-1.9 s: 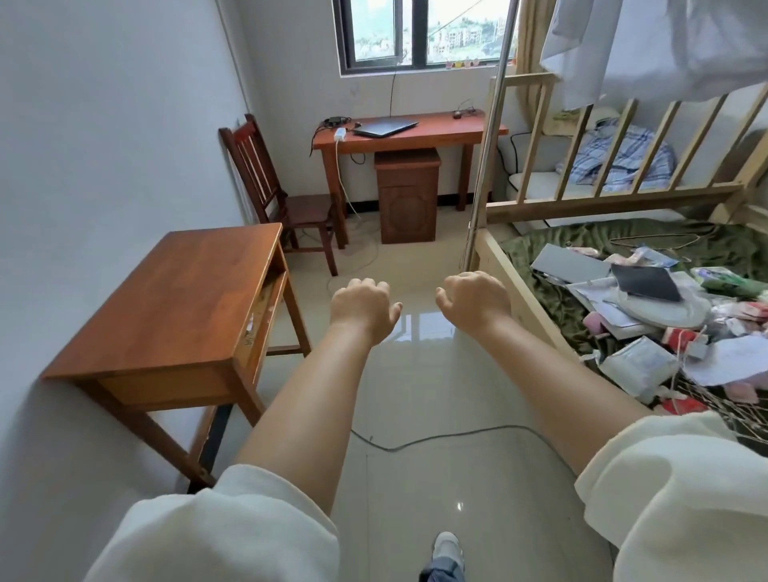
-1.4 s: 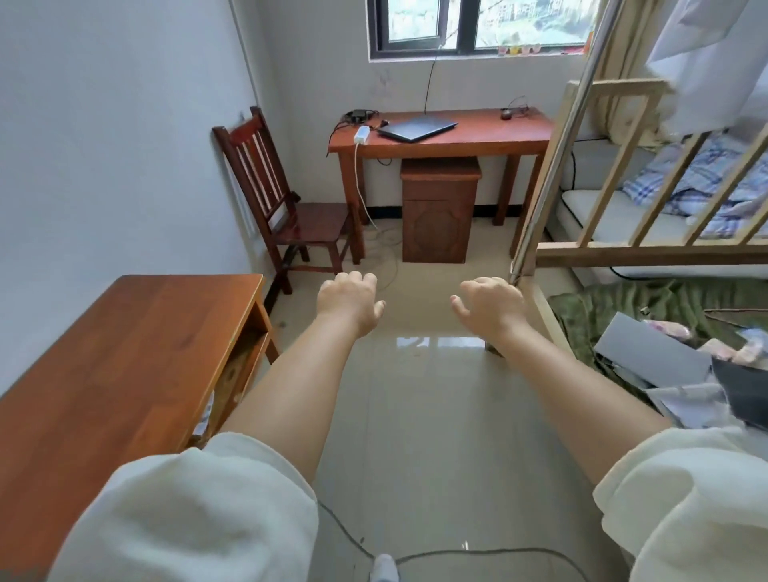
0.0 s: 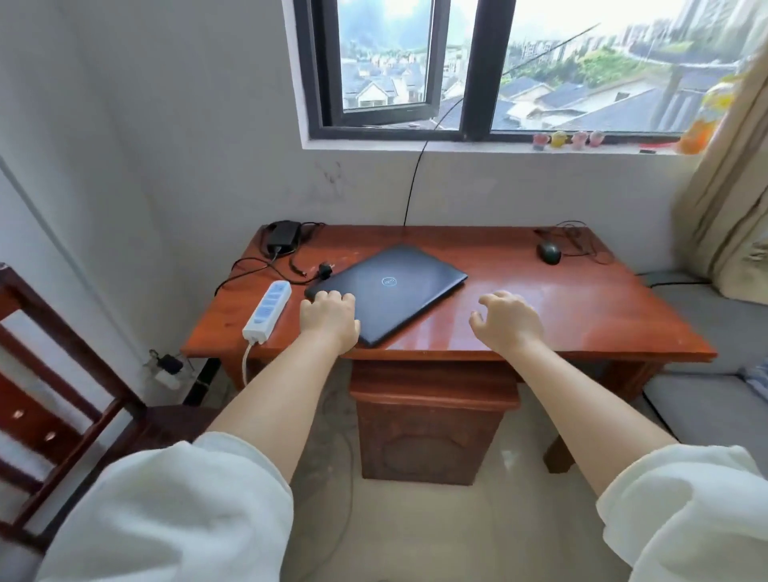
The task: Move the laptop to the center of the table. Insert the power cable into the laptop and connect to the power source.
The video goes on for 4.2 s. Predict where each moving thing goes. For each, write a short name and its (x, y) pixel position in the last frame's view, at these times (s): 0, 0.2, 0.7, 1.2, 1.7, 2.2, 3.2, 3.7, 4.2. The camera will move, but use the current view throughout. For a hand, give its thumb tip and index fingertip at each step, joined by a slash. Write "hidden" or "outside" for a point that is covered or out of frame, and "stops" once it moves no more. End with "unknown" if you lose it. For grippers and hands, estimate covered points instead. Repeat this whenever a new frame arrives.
black Dell laptop: (389, 288) (389, 288) (387, 285) (391, 294) (438, 286) (439, 286) (439, 280) stops
left hand: (355, 317)/(341, 300) (344, 285)/(332, 276) (334, 296)/(309, 298) (347, 296)/(318, 311) (395, 270)/(365, 271) (397, 271)/(369, 271) (286, 269)/(289, 266) (295, 269)/(299, 264) (358, 260)/(356, 265)
right hand: (476, 309)/(485, 304) (463, 275)/(468, 275) (427, 263)/(435, 260) (416, 266)/(438, 266) (477, 272)/(505, 279) (481, 276)/(509, 283) (362, 263)/(367, 254) (379, 264)/(377, 259) (380, 256)/(389, 264)

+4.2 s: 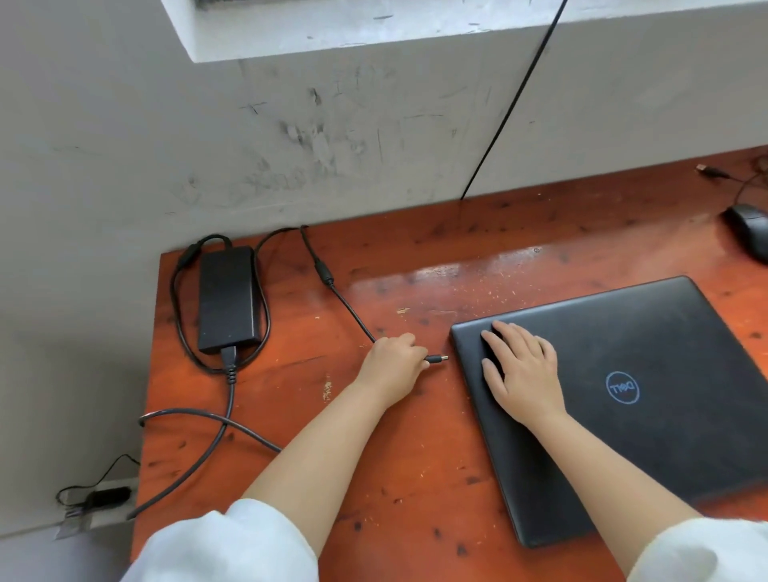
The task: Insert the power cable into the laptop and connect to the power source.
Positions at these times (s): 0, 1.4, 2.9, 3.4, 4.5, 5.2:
black power adapter with cable: (228, 298) (229, 297) (236, 296) (238, 296) (225, 309) (216, 313)
left hand: (424, 351)/(415, 351) (429, 354)/(424, 355) (425, 374)/(423, 369) (426, 365)/(423, 364) (303, 466)/(286, 443) (241, 537)/(245, 513)
right hand: (488, 359)/(489, 344) (490, 360)/(488, 344) (488, 359)/(487, 341) (489, 361)/(487, 341) (411, 467)/(401, 426) (348, 535)/(351, 482)

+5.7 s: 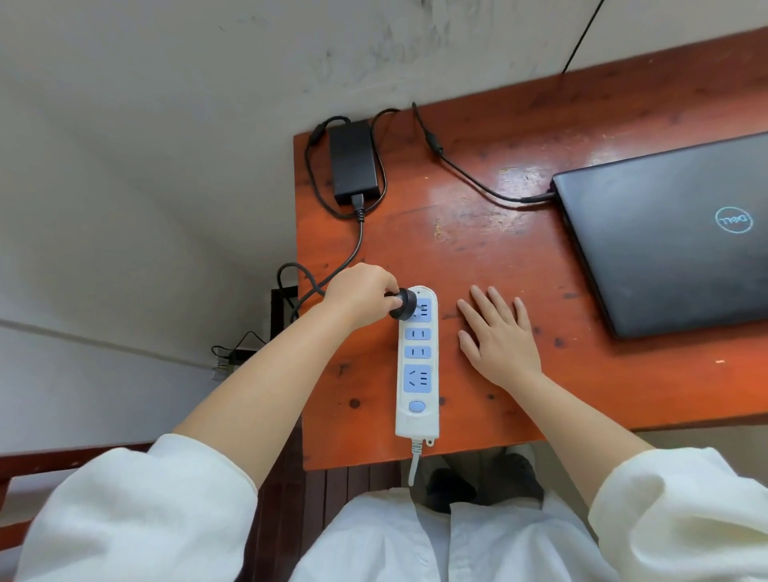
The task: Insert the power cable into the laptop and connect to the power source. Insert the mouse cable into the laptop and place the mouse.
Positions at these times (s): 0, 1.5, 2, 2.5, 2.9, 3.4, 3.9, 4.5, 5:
black power adapter with cable: (354, 161) (357, 161) (355, 161) (353, 162) (395, 150) stops
left hand: (398, 291)/(394, 287) (386, 330)/(406, 323) unknown
right hand: (460, 329)/(461, 297) (461, 330)/(463, 300) (461, 330)/(464, 300) (470, 334)/(465, 305) (603, 263)/(598, 233) outside outside outside outside

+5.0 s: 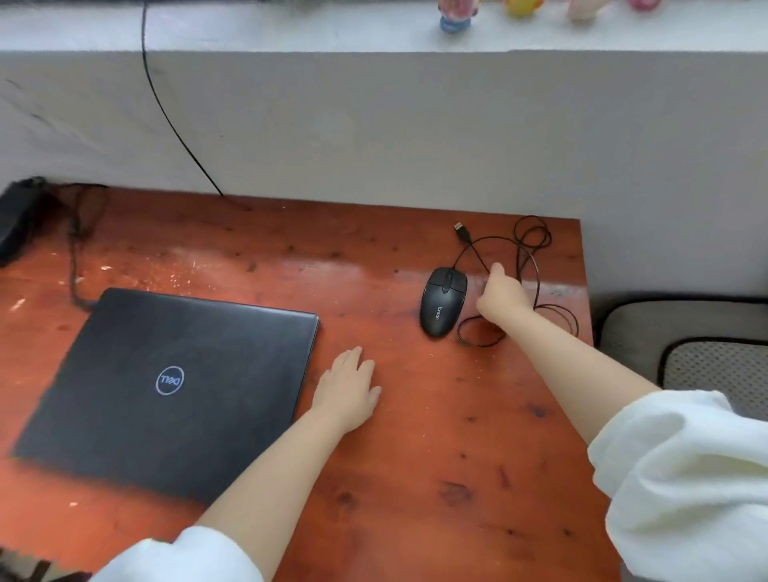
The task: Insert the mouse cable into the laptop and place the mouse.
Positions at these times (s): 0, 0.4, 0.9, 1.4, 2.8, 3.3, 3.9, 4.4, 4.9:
black wired mouse: (443, 301) (443, 306) (428, 311) (416, 312) (438, 303) (436, 304) (438, 303) (437, 290) (373, 415)
left hand: (378, 381)/(371, 354) (367, 379)/(359, 355) (264, 389)/(264, 358) (245, 376)/(238, 343) (242, 381)/(237, 345) (243, 383)/(236, 347) (240, 381)/(237, 347) (247, 382)/(244, 350) (252, 379)/(246, 349)
right hand: (490, 300)/(494, 279) (489, 382)/(491, 403) (377, 441)/(394, 424) (364, 394)/(369, 365) (325, 360)/(332, 354) (318, 355)/(328, 350) (314, 356)/(321, 350) (416, 307)/(433, 281) (353, 441)/(367, 405)

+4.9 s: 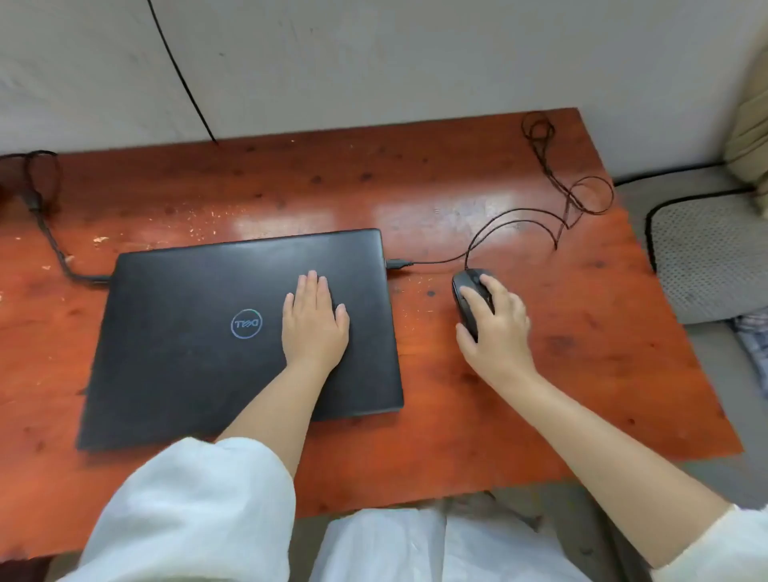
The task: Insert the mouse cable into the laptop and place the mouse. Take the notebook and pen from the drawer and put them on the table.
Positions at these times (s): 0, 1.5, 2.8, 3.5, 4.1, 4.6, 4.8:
black wired mouse: (473, 300) (452, 380) stops
wooden cabinet drawer: hidden (242, 557) (281, 491) (268, 538) (263, 568) stops
left hand: (335, 303)/(316, 279) outside/(160, 580) (203, 498)/(160, 488) (193, 536)/(161, 521) (197, 576)/(201, 561) (202, 565)/(210, 550) (210, 576)/(215, 561)
right hand: (463, 326)/(464, 292) outside/(341, 568) (362, 496)/(388, 479) (328, 537)/(347, 524) (298, 571)/(314, 557) outside outside

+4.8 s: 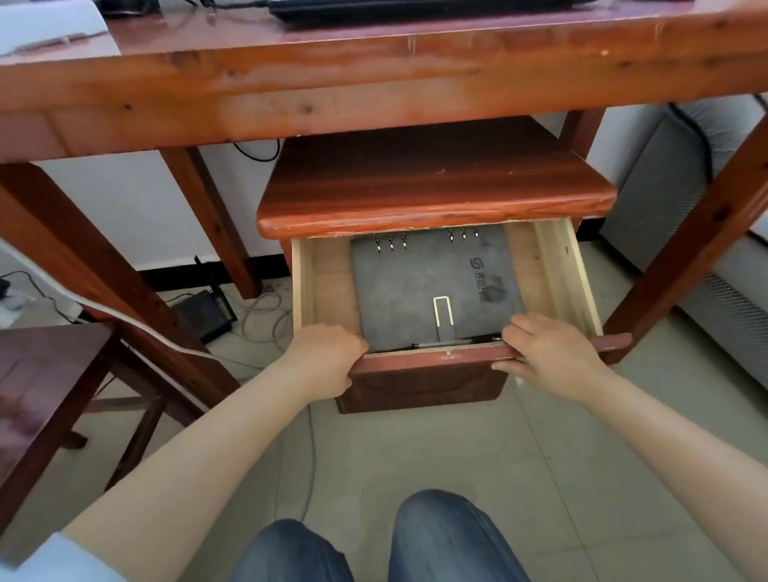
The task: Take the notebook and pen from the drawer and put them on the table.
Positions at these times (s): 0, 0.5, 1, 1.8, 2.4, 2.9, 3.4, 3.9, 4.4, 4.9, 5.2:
wooden cabinet drawer: (439, 314) (438, 320) (438, 320) (438, 320) (438, 320) (438, 320) (440, 313) (445, 280) (434, 256) (413, 145) (413, 145)
gray ring-bound notebook: (434, 288) (434, 288) (433, 282) (433, 274) (492, 315) (435, 202) (425, 187) (421, 155) (415, 127) hidden hidden
silver and black pen: (446, 343) (446, 343) (451, 332) (511, 264) (598, 320) (567, 238) (534, 381) (474, 358) (437, 310) (515, 14) outside
left hand: (346, 366)/(349, 353) (384, 321)/(360, 324) (379, 325)/(365, 322) (402, 323)/(353, 283) (397, 315)/(422, 306) (369, 232)/(400, 229) (405, 211)/(415, 178) (400, 169)/(384, 151) (398, 153)/(384, 138) outside outside
right hand: (509, 390)/(527, 362) (460, 339)/(456, 340) (454, 343)/(465, 344) (468, 287)/(501, 285) (527, 289)/(544, 315) (511, 207)/(514, 232) (511, 368)/(527, 401) (469, 331)/(451, 310) (443, 312)/(432, 288) (514, 167)/(519, 185) outside

